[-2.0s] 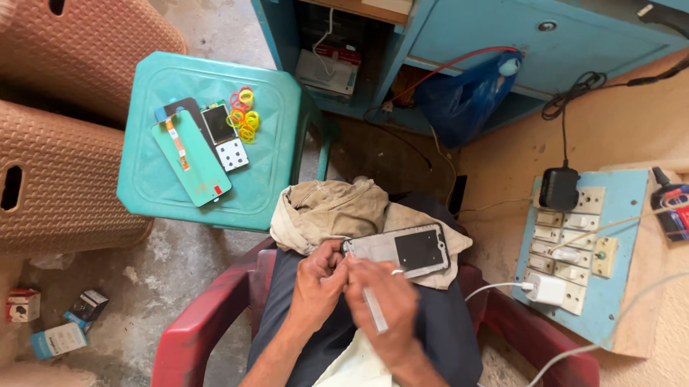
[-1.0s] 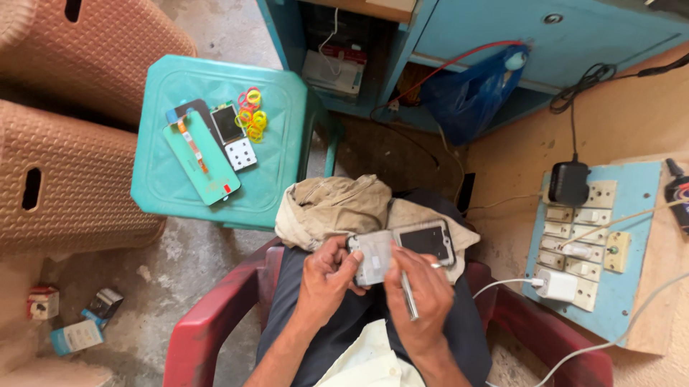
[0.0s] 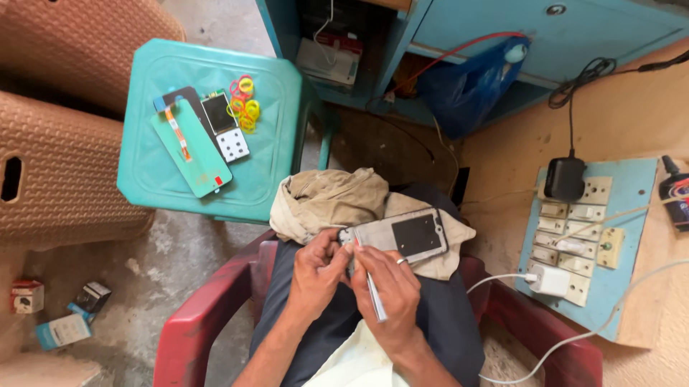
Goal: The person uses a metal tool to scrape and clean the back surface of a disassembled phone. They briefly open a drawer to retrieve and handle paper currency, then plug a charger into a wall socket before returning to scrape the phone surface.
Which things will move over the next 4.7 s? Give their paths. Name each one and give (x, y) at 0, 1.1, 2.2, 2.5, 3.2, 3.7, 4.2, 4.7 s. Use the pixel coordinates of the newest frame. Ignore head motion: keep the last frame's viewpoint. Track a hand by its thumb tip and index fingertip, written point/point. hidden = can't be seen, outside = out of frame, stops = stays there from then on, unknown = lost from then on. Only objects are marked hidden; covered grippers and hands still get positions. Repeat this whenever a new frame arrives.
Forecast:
metal scraping tool: (370, 285) (388, 286) (390, 284) (384, 280) (396, 279) (403, 278) (437, 250) (433, 250)
left hand: (353, 247)/(355, 237) (349, 247)/(351, 239) (348, 247)/(352, 239) (349, 245)/(352, 237) (345, 246)/(348, 237) (345, 248)/(346, 238) (347, 244)/(335, 228) (346, 242)/(343, 226)
right hand: (374, 267)/(377, 250) (376, 260)/(376, 243) (384, 262)/(390, 248) (375, 259)/(375, 243) (369, 262)/(372, 250) (376, 256)/(376, 245) (426, 238)/(423, 226) (422, 239)/(418, 228)

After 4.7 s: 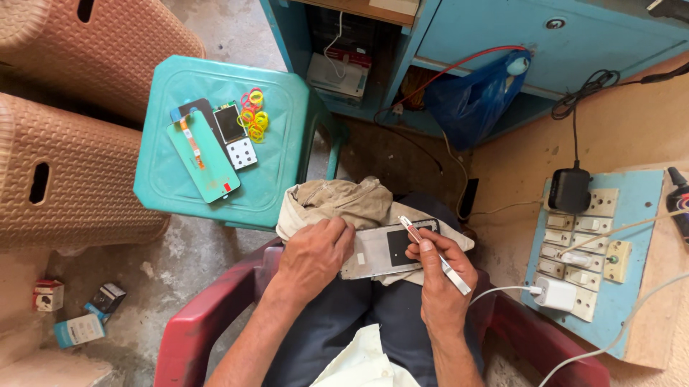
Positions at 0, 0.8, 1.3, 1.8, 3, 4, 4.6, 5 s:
disassembled phone frame: (388, 249) (388, 249) (398, 262) (416, 278) (422, 281) (421, 280) (415, 283) (393, 279)
metal scraping tool: (435, 256) (437, 255) (496, 264) (457, 268) (455, 280) (458, 276) (435, 272) (454, 271)
left hand: (350, 246)/(348, 230) (352, 234)/(344, 221) (378, 245)/(368, 245) (407, 270)/(394, 262) (410, 267)/(404, 266) (409, 266)/(402, 266) (405, 268)/(404, 265) (400, 250)/(398, 251)
right hand: (425, 245)/(421, 234) (428, 244)/(424, 233) (495, 254)/(486, 236) (441, 254)/(444, 238) (440, 259)/(447, 244) (445, 257)/(451, 242) (420, 257)/(422, 241) (436, 254)/(438, 238)

